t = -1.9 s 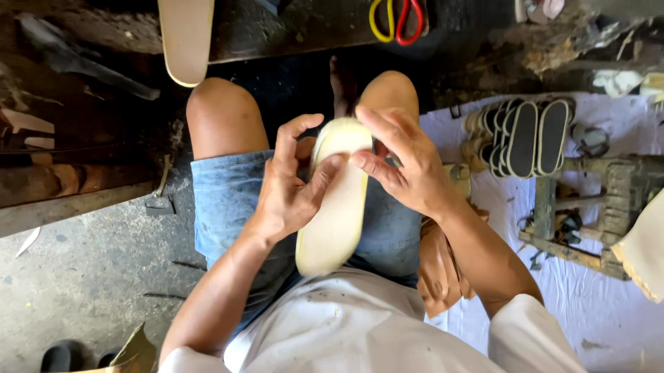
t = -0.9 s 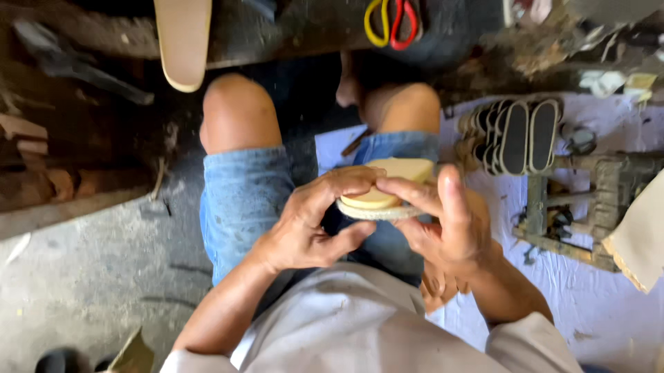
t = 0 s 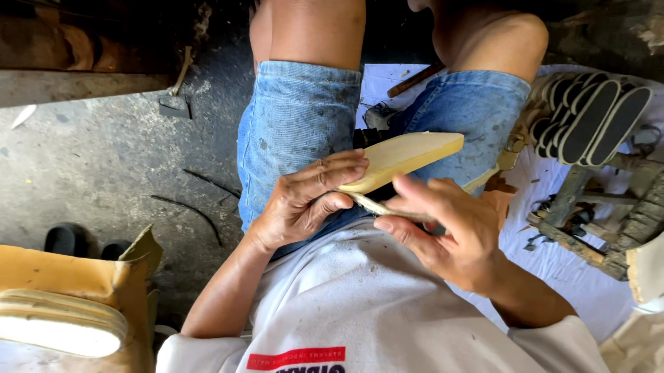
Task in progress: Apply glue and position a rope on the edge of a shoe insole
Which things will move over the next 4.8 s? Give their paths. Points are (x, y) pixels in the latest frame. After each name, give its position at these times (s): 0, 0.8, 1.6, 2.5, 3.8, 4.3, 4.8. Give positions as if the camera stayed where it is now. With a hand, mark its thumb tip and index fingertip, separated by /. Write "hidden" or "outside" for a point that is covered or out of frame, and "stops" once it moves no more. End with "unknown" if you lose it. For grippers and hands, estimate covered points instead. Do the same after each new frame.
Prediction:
cream foam shoe insole: (394, 161) (394, 150) (383, 142) (389, 140) (449, 176) (405, 138) (394, 141)
braided jute rope: (399, 213) (384, 179) (371, 167) (391, 169) (443, 217) (408, 166) (385, 174)
left hand: (344, 204)/(361, 173) (351, 196)/(359, 158) (331, 173)/(344, 151) (347, 167)/(347, 156) (374, 194)/(396, 178) (343, 160)/(350, 135) (339, 167)/(347, 147)
right hand: (382, 226)/(402, 181) (387, 183)/(401, 147) (379, 167)/(390, 132) (371, 166)/(382, 139) (491, 136)/(530, 105) (435, 158)/(493, 144) (394, 173)/(408, 170)

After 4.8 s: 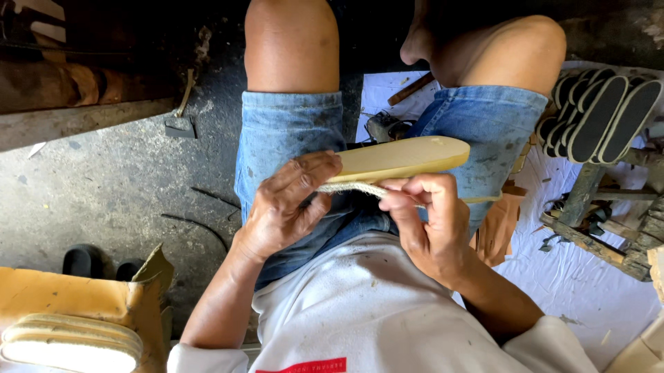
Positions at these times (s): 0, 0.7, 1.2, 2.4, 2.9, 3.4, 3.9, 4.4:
braided jute rope: (382, 193) (383, 186) (387, 183) (380, 195) (402, 186) (398, 179) (397, 176) (385, 172)
left hand: (335, 189)/(343, 169) (330, 190)/(334, 166) (339, 189)/(335, 166) (336, 192)/(334, 174) (348, 181)/(347, 159) (353, 181)/(348, 162) (364, 181)/(347, 163) (366, 173)/(353, 164)
right hand: (390, 191)/(405, 187) (377, 183)/(396, 160) (380, 179)/(394, 158) (365, 188)/(374, 163) (413, 195)/(432, 168) (411, 181)/(430, 155) (410, 174)/(428, 150) (397, 167)/(405, 141)

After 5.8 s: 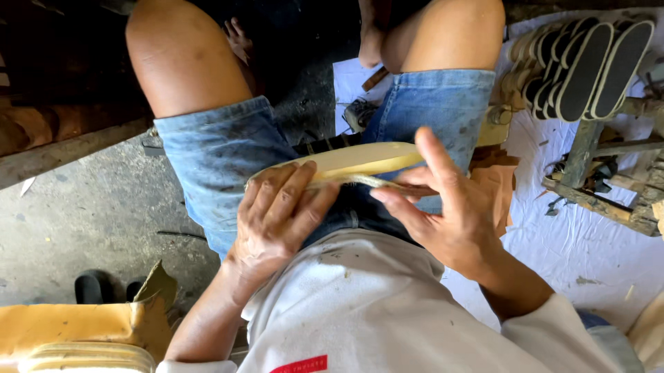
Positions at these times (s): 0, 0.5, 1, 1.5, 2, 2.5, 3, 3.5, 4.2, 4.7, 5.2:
cream foam shoe insole: (340, 165) (330, 163) (330, 162) (328, 160) (323, 160) (310, 184) (315, 177) (353, 169) (355, 155) (342, 155) (340, 155)
braided jute rope: (368, 181) (367, 182) (366, 177) (364, 174) (330, 168) (282, 101) (321, 189) (358, 183) (375, 167) (389, 170) (384, 180)
left hand: (317, 194)/(333, 182) (321, 195)/(334, 185) (318, 189)/(342, 183) (320, 185)/(344, 178) (275, 179)/(246, 149) (287, 122)/(275, 97) (253, 182)/(236, 161) (332, 184)/(333, 171) (358, 171)/(349, 153) (346, 182)/(355, 174) (347, 184)/(361, 176)
right hand: (381, 197)/(424, 135) (387, 189)/(404, 154) (387, 173)/(402, 147) (385, 169)/(394, 146) (382, 153)/(383, 137) (306, 160)/(313, 99) (360, 190)/(410, 125) (367, 168)/(378, 128) (378, 161)/(400, 118) (401, 221)/(428, 149) (401, 194)/(422, 156)

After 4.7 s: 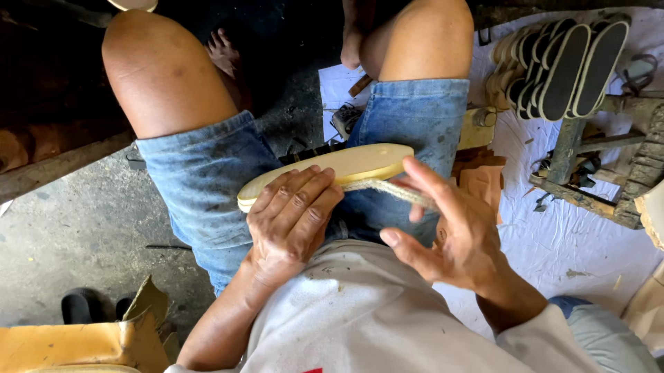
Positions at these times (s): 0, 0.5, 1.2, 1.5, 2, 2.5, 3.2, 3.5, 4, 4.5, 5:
cream foam shoe insole: (326, 171) (324, 171) (323, 172) (325, 173) (325, 175) (334, 174) (344, 179) (351, 176) (353, 174) (350, 173) (349, 170)
braided jute rope: (373, 184) (370, 195) (365, 189) (366, 188) (382, 185) (358, 191) (398, 203) (406, 202) (405, 195) (400, 191) (402, 187)
left hand: (331, 199)/(339, 190) (332, 200)/(346, 191) (331, 205)/(347, 197) (335, 205)/(347, 197) (359, 189)/(356, 169) (287, 211)/(294, 183) (366, 197)/(370, 174) (381, 203)/(379, 170) (380, 203)/(378, 172) (379, 198)/(376, 173) (390, 191)/(389, 168)
right hand: (388, 235)/(412, 162) (387, 207)/(406, 169) (381, 189)/(395, 160) (383, 184)/(396, 157) (383, 185)/(396, 158) (379, 185)/(391, 157) (420, 222)/(449, 173) (424, 212)/(447, 177) (423, 203)/(440, 178) (415, 194)/(430, 172) (409, 192)/(424, 172)

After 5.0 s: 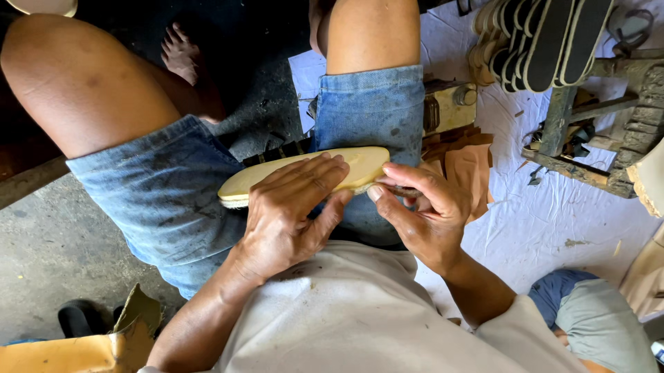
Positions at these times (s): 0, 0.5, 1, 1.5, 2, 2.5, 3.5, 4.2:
cream foam shoe insole: (305, 175) (321, 174) (339, 179) (329, 181) (326, 175) (324, 175) (354, 203) (326, 230)
braided jute rope: (363, 189) (349, 194) (365, 201) (377, 207) (371, 195) (368, 193) (375, 215) (372, 241)
left hand: (347, 196)/(346, 171) (294, 206)/(300, 168) (342, 202)/(348, 177) (355, 212)/(358, 171) (352, 206)/(354, 172) (360, 200)/(355, 173) (329, 215)/(342, 204) (331, 264)/(345, 219)
right hand: (374, 192)/(387, 170) (376, 195)/(392, 168) (385, 210)/(403, 188) (388, 218)/(402, 186) (386, 195)/(396, 169) (383, 189)/(393, 169) (395, 196)/(416, 168) (368, 226)/(400, 181)

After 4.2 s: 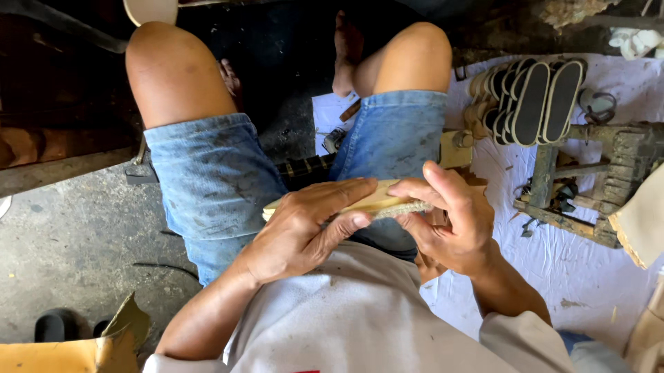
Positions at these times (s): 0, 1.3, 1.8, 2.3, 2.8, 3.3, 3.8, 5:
cream foam shoe insole: (358, 199) (164, 181) (172, 181) (180, 180) (134, 165) (129, 188) (161, 157) (161, 216)
braided jute rope: (396, 210) (292, 181) (300, 177) (310, 172) (209, 198) (214, 261) (234, 284) (228, 313)
left hand: (364, 218)/(377, 186) (156, 159)/(104, 142) unknown
right hand: (389, 209)/(422, 160) (427, 64)/outside unknown

